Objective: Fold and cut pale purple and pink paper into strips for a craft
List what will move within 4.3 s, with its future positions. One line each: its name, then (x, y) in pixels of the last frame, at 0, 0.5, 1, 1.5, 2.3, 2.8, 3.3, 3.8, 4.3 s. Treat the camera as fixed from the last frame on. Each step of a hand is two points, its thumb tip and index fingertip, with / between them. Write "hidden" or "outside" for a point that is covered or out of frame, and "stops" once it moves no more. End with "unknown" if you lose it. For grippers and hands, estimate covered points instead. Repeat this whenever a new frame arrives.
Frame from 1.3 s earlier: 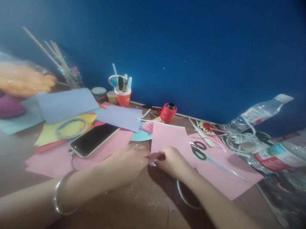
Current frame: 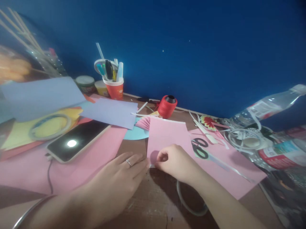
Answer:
left hand: (133, 185)/(147, 169) (135, 184)/(147, 169) (137, 184)/(148, 169) (140, 185)/(150, 170) (138, 183)/(146, 172) (129, 186)/(146, 172) (131, 191)/(144, 173) (139, 201)/(144, 177) (139, 201)/(145, 176)
right hand: (160, 164)/(158, 167) (161, 164)/(158, 167) (161, 165)/(158, 167) (159, 164)/(160, 166) (166, 168)/(168, 172) (160, 169)/(161, 173) stops

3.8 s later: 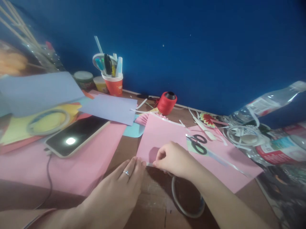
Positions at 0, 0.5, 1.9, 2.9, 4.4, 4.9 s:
thin white tape roll: (188, 195) (188, 195) (188, 195) (194, 200) (203, 194) (203, 194)
left hand: (138, 195)/(144, 172) (138, 194)/(144, 171) (142, 191)/(143, 179) (143, 191)/(147, 176) (140, 195)/(149, 174) (143, 193)/(152, 170)
right hand: (158, 164)/(160, 170) (159, 165)/(159, 170) (165, 157)/(168, 163) (174, 167)/(173, 168) (196, 178)/(182, 181) (189, 178)/(179, 180)

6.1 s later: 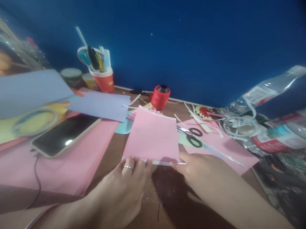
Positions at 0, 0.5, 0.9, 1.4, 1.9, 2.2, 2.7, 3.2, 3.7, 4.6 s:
pink paper sheet with taped edges: (153, 136) (152, 137) (149, 138) (150, 138) (150, 139) (149, 139) (147, 137) (147, 138) (147, 138) (137, 136)
left hand: (143, 187)/(151, 162) (142, 189)/(145, 174) (137, 194)/(146, 172) (138, 191)/(149, 166) (142, 190)/(155, 164) (143, 192)/(151, 171) (142, 190)/(152, 168) (144, 194)/(154, 167) (146, 194)/(155, 167) (139, 193)/(146, 175)
right hand: (186, 172)/(178, 171) (186, 172)/(179, 173) (178, 174)/(171, 178) (179, 175)/(176, 181) (181, 175)/(175, 179) (180, 175)/(174, 178) (177, 175)/(168, 176) (175, 177)/(169, 176) (179, 177)/(168, 177) (181, 172)/(171, 173)

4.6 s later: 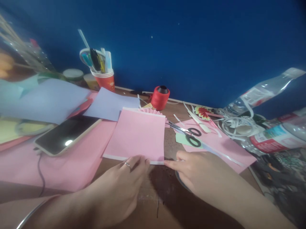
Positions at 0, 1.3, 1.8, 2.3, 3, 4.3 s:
pink paper sheet with taped edges: (138, 135) (137, 135) (137, 136) (136, 136) (136, 136) (149, 168)
thin white tape roll: (189, 181) (189, 181) (189, 181) (189, 181) (189, 181) (244, 220)
left hand: (139, 191)/(146, 173) (144, 185)/(155, 160) (140, 184)/(157, 162) (143, 184)/(159, 161) (144, 186)/(159, 160) (175, 166)/(177, 143)
right hand: (180, 170)/(170, 171) (181, 165)/(167, 165) (181, 166)/(172, 168) (181, 165)/(172, 166) (181, 165)/(177, 167) (232, 172)/(192, 139)

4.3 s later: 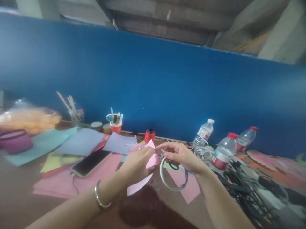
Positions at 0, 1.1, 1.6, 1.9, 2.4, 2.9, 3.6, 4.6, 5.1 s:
pink paper sheet with taped edges: (145, 169) (140, 173) (143, 173) (153, 173) (152, 164) (152, 160) (149, 163) (142, 179) (138, 182)
thin white tape roll: (174, 173) (171, 172) (163, 168) hidden hidden hidden hidden hidden hidden
black-handled scissors: (171, 163) (171, 163) (169, 159) (169, 159) (178, 146) (174, 149) (166, 154) (156, 152) (156, 152)
left hand: (156, 166)/(157, 156) (150, 159)/(148, 162) (155, 161)/(158, 157) (156, 158)/(163, 147) (156, 145)/(157, 133) (150, 141)/(151, 129) (154, 145)/(156, 134) (151, 141)/(152, 144) (152, 142)/(152, 145)
right hand: (165, 154)/(157, 148) (164, 152)/(162, 156) (171, 162)/(172, 159) (171, 161)/(171, 158) (175, 151)/(177, 149) unknown

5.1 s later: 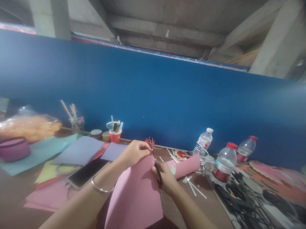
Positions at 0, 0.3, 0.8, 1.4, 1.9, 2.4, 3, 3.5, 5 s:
pink paper sheet with taped edges: (137, 195) (136, 194) (138, 195) (138, 196) (137, 194) (141, 185) (138, 181) (126, 189) (154, 201)
thin white tape roll: hidden hidden hidden hidden hidden (165, 166) (181, 167) (191, 168) (191, 168)
black-handled scissors: (155, 162) (155, 162) (155, 162) (155, 162) (156, 160) (180, 146) (179, 161) hidden (174, 164)
left hand: (152, 151)/(152, 154) (152, 151)/(152, 155) (152, 151)/(152, 155) (151, 151)/(151, 155) (151, 150)/(152, 153) (150, 148)/(152, 149) (131, 136)/(130, 143) (133, 138)/(130, 147) (146, 173)/(147, 173)

